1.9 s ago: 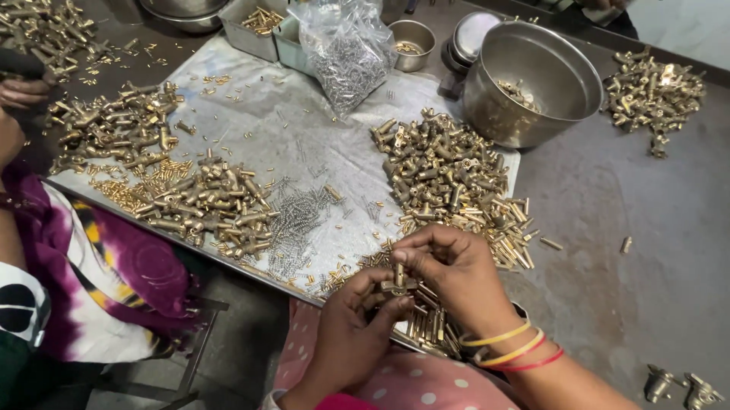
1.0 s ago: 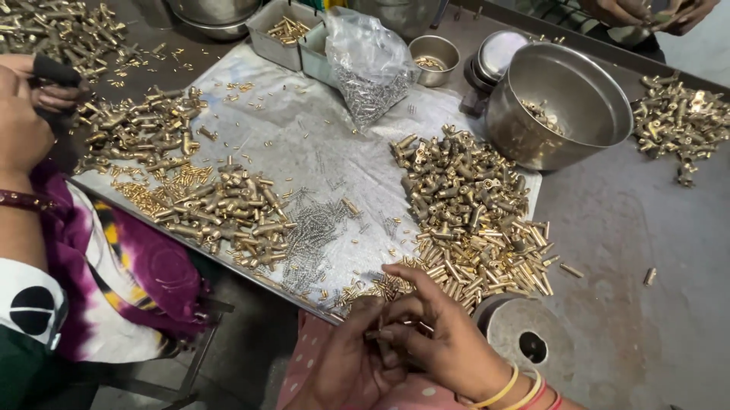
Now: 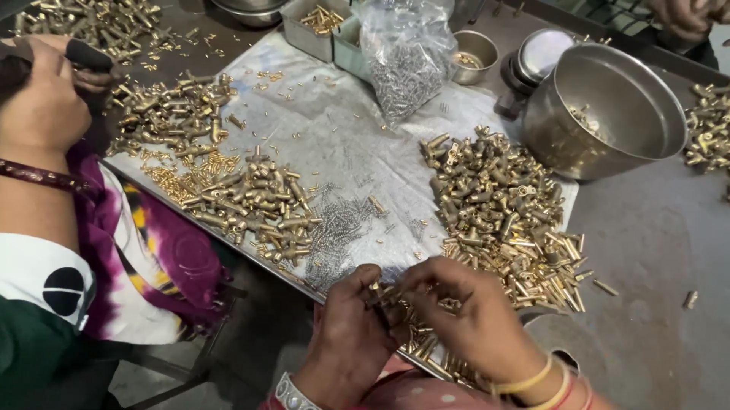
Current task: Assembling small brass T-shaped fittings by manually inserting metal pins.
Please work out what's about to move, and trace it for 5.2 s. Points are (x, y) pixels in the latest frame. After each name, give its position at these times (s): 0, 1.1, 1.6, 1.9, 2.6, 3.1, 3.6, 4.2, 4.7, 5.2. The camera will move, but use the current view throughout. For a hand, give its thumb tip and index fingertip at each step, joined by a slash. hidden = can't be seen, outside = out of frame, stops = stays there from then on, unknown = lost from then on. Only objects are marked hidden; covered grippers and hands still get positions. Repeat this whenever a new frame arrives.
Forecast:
brass T-shaped fitting: (382, 296) (407, 337) (403, 328) (398, 333) (397, 327) (399, 330) (400, 295) (332, 193) stops
brass T-shaped fitting: hidden hidden hidden hidden hidden hidden hidden hidden (434, 343) (393, 287)
left hand: (373, 274)/(380, 282) (404, 293)/(423, 307) (399, 299)/(415, 311) (401, 298)/(431, 318) (393, 299)/(400, 308) (389, 301)/(416, 315) (383, 253)/(389, 263) (405, 269)/(402, 245) (443, 360)/(440, 344) (408, 307)/(410, 295)
right hand: (412, 290)/(409, 283) (417, 317)/(405, 312) (426, 331)/(420, 324) (418, 370)/(412, 344) (417, 362)/(408, 343) (423, 344)/(418, 335) (423, 303)/(432, 289) (485, 256)/(473, 228) (425, 266)/(424, 260) (415, 263)/(415, 258)

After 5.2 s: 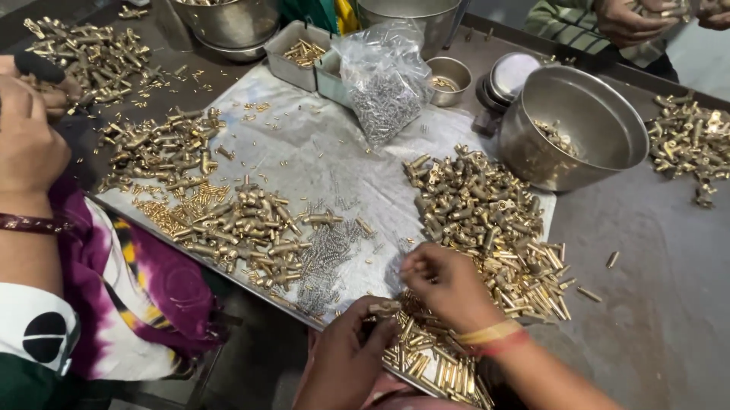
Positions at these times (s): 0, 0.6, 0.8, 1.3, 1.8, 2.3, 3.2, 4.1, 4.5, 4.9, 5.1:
brass T-shaped fitting: (383, 309) (397, 337) (395, 316) (364, 291) (362, 287) (384, 305) (418, 315) (417, 344) (392, 354) (386, 338) (376, 307)
left hand: (398, 328)/(401, 315) (406, 347)/(409, 319) (407, 331)/(409, 313) (373, 304)/(374, 291) (374, 299)/(373, 287) (396, 317)/(399, 306) (424, 335)/(424, 310) (429, 359)/(437, 346) (394, 332)/(410, 332) (380, 312)/(380, 319) (369, 285)/(369, 297)
right hand: (403, 284)/(403, 279) (420, 331)/(414, 323) (431, 262)/(420, 258) (414, 250)/(410, 241) (410, 335)/(402, 314) (420, 322)/(421, 303) (452, 297)/(443, 288) (422, 324)/(423, 325) (413, 351)/(400, 319) (420, 272)/(413, 258) (402, 267)/(400, 262)

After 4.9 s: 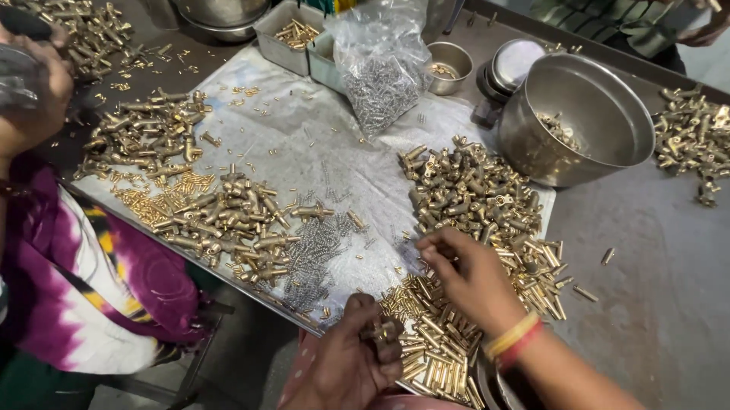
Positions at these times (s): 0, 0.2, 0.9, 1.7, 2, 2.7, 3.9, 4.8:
brass T-shaped fitting: (380, 331) (371, 300) (364, 302) (372, 295) (378, 303) hidden hidden hidden
brass T-shaped fitting: hidden hidden hidden hidden hidden hidden (358, 285) (343, 265)
left hand: (375, 305)/(374, 312) (364, 278)/(363, 289) (352, 278)/(362, 292) (362, 268)/(376, 274) (368, 282)/(373, 284) (337, 250)/(336, 253) (376, 289)/(363, 281) (356, 267)/(346, 260)
right hand: (416, 266)/(409, 251) (398, 260)/(397, 255) (427, 257)/(420, 248) (396, 294)/(387, 284) (390, 309)/(395, 300) (415, 291)/(415, 279) (430, 278)/(423, 265) (393, 289)/(382, 277)

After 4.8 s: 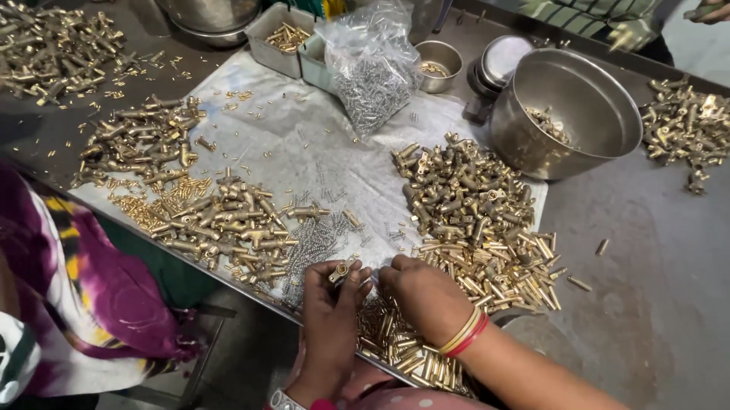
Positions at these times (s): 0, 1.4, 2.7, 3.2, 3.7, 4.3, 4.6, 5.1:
brass T-shaped fitting: (341, 271) (401, 293) (390, 294) (400, 275) (415, 287) (413, 294) (416, 303) (428, 303)
short brass pin: hidden hidden hidden hidden (446, 265) (418, 283) (420, 293) hidden
left hand: (354, 273)/(344, 266) (408, 307)/(388, 291) (394, 312)/(370, 292) (408, 293)/(398, 266) (424, 301)/(414, 276) (421, 310)/(412, 288) (420, 315)/(408, 296) (428, 315)/(416, 297)
right hand: (393, 293)/(381, 282) (419, 293)/(416, 278) (432, 280)/(425, 266) (428, 308)/(416, 290) (455, 259)/(452, 247) (428, 275)/(427, 268) (428, 282)/(424, 271) (434, 284)/(429, 278)

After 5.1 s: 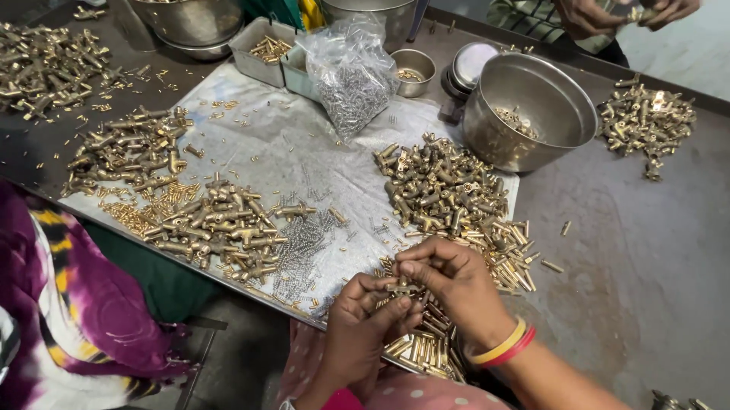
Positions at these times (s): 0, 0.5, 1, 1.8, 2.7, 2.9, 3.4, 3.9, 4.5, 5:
brass T-shaped fitting: (403, 289) (367, 317) (342, 280) (363, 301) (368, 293) (362, 293) (362, 300) hidden hidden hidden
left hand: (403, 301)/(392, 286) (355, 288)/(381, 292) (332, 261)/(332, 272) (348, 275)/(359, 281) (358, 273)/(364, 278) (358, 272)/(376, 280) (355, 281)/(366, 282) (356, 283)/(363, 298) (278, 221)/(271, 208) (364, 288)/(363, 274)
right hand: (407, 271)/(402, 265) (374, 314)/(364, 274) (385, 244)/(384, 239) (379, 280)/(379, 274) (378, 285)/(375, 285) (379, 293)/(374, 290) (379, 315)/(369, 304) (375, 308)/(372, 300) (421, 234)/(419, 211) (394, 294)/(399, 279)

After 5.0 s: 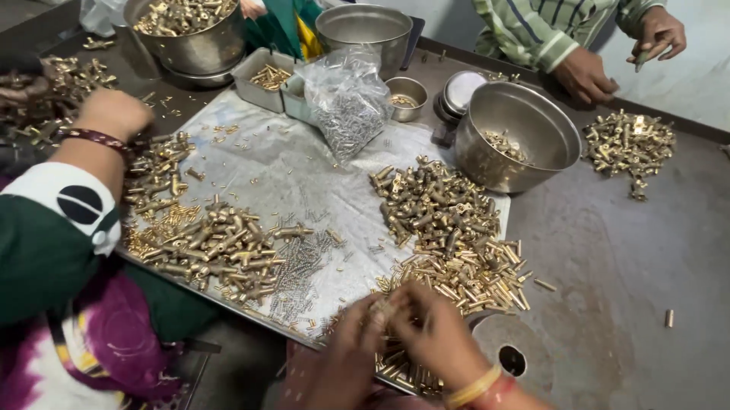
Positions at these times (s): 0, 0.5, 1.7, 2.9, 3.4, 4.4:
brass T-shaped fitting: (383, 311) (362, 303) (357, 290) (393, 315) (388, 306) (358, 311)
left hand: (364, 308)/(362, 295) (372, 304)/(364, 294) (368, 294)/(359, 280) (402, 325)/(393, 299) (401, 317)/(384, 292) (351, 292)/(346, 299)
right hand: (394, 315)/(398, 299) (386, 255)/(387, 251) (420, 263)/(404, 251) (410, 288)/(414, 280) (394, 295)/(396, 288) (398, 252)/(398, 247)

